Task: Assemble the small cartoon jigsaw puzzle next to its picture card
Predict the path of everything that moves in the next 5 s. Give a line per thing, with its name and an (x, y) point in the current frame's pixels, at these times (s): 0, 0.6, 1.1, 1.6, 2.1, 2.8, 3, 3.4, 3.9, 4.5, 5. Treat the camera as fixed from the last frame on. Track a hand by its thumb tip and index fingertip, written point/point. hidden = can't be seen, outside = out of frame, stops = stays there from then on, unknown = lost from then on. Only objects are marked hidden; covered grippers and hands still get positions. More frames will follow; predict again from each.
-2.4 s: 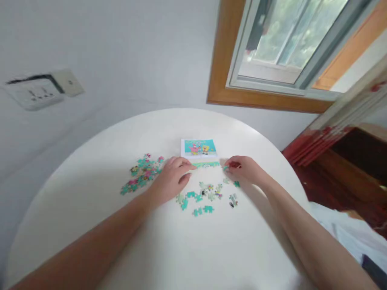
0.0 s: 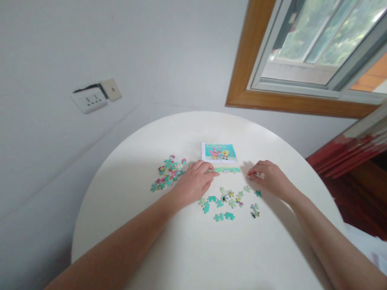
left hand: (210, 179)/(219, 176) (146, 163)/(152, 161) (160, 162)/(161, 162) (162, 165)/(165, 163) (163, 166)/(165, 164) (158, 170)/(159, 170) (158, 174)/(159, 172) (161, 171)/(160, 168) (162, 173)/(161, 172) (164, 170)/(158, 172) (159, 166)/(153, 171)
right hand: (251, 175)/(249, 177) (255, 168)/(252, 170) (256, 167)/(255, 168) (253, 165)/(250, 167) (176, 174)/(169, 172) (173, 166)/(171, 167) (174, 167)/(171, 165) (190, 192)/(178, 191) (264, 175)/(256, 170) (275, 165)/(270, 161) (273, 166)/(268, 162)

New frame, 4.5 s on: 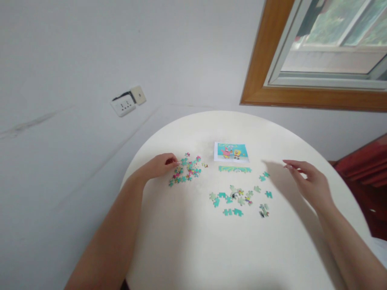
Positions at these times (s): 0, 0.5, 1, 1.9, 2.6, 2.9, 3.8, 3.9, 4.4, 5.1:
left hand: (181, 166)/(176, 167) (177, 162)/(172, 166) (172, 162)/(173, 164) (180, 165)/(185, 165) (188, 168)/(197, 165) (188, 168)/(194, 165) (199, 175)/(200, 174) (203, 186)/(206, 183) (213, 203)/(217, 197) (212, 200)/(216, 196)
right hand: (289, 167)/(284, 162) (287, 168)/(282, 163) (286, 168)/(281, 163) (286, 168)/(282, 163) (286, 168)/(281, 163) (285, 168)/(280, 163) (284, 168)/(277, 165) (280, 170)/(274, 166) (235, 201)/(229, 197) (240, 203)/(230, 199)

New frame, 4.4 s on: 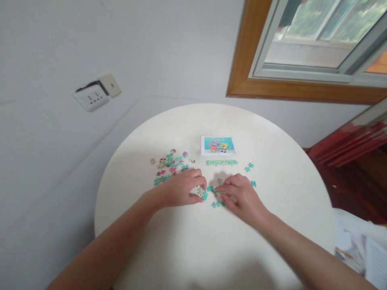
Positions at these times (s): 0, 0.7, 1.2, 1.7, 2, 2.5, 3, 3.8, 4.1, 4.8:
left hand: (201, 199)/(204, 192) (200, 196)/(204, 191) (201, 193)/(203, 190) (204, 192)/(211, 187) (203, 192)/(210, 187) (203, 191)/(210, 187) (203, 187)/(208, 186) stops
right hand: (222, 194)/(216, 191) (227, 195)/(217, 193) (248, 175)/(240, 171) (233, 194)/(226, 193) (237, 191)/(228, 191) (253, 178)/(244, 177) (269, 175)/(259, 173) (262, 178)/(253, 174) (252, 171)/(251, 170) (265, 166)/(257, 161)

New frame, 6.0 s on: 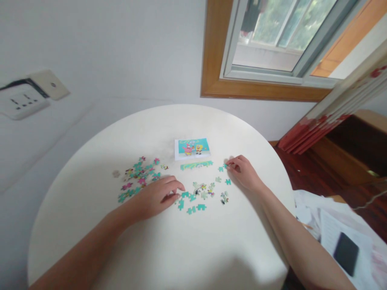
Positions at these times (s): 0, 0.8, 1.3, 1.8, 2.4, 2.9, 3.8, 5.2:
teal puzzle piece: (225, 165) (224, 165) (219, 162) (219, 162) (215, 162) (213, 161) (223, 164) (226, 162)
right hand: (229, 167)/(225, 165) (227, 167)/(224, 165) (223, 164)/(219, 161) (223, 164)/(220, 161) (218, 164)/(216, 161) (216, 164)/(215, 161) (227, 164)/(226, 164) (190, 202)/(192, 196)

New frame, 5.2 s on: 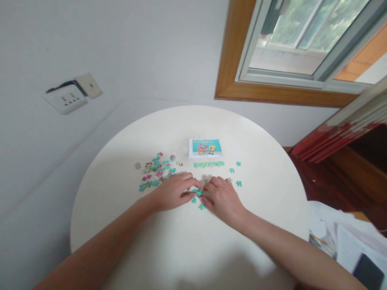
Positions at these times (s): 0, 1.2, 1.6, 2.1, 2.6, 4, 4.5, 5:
teal edge puzzle piece: (198, 193) (231, 161) (229, 162) (227, 163) (231, 161) hidden (242, 165) (242, 165)
left hand: (193, 193)/(198, 191) (195, 191)/(200, 189) (195, 191)/(199, 189) (194, 191)/(199, 190) (194, 191)/(199, 189) (195, 190)/(199, 189) (189, 183)/(196, 182) (184, 196)/(193, 192)
right hand: (202, 198)/(204, 192) (233, 163)/(228, 160) (233, 163)/(228, 161) (232, 163)/(226, 162) (233, 163)/(230, 160) (237, 169)/(233, 168) (214, 190)/(208, 183) (212, 193)/(206, 191)

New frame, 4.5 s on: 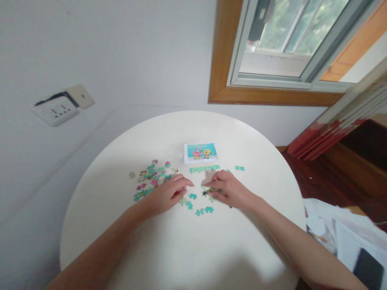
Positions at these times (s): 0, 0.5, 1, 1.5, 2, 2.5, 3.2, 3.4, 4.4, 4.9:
teal edge puzzle piece: (209, 209) (209, 209) (209, 209) (208, 209) (210, 207) (211, 203) (218, 185) (221, 182) stops
left hand: (185, 190)/(192, 188) (180, 203)/(189, 199) (185, 201)/(189, 200) (186, 201)/(189, 200) (186, 201)/(190, 200) (193, 213)/(197, 206) (194, 211)/(196, 205) (197, 218)/(203, 200) (181, 185)/(184, 180) (157, 168)/(164, 165)
right hand: (210, 195)/(204, 188) (208, 198)/(202, 196) (200, 205)/(194, 202) (213, 213)/(207, 209) (213, 212)/(208, 208) (215, 202)/(211, 205) (222, 183)/(219, 183) (223, 179)/(219, 181) (244, 185)/(234, 185) (240, 185)/(236, 184)

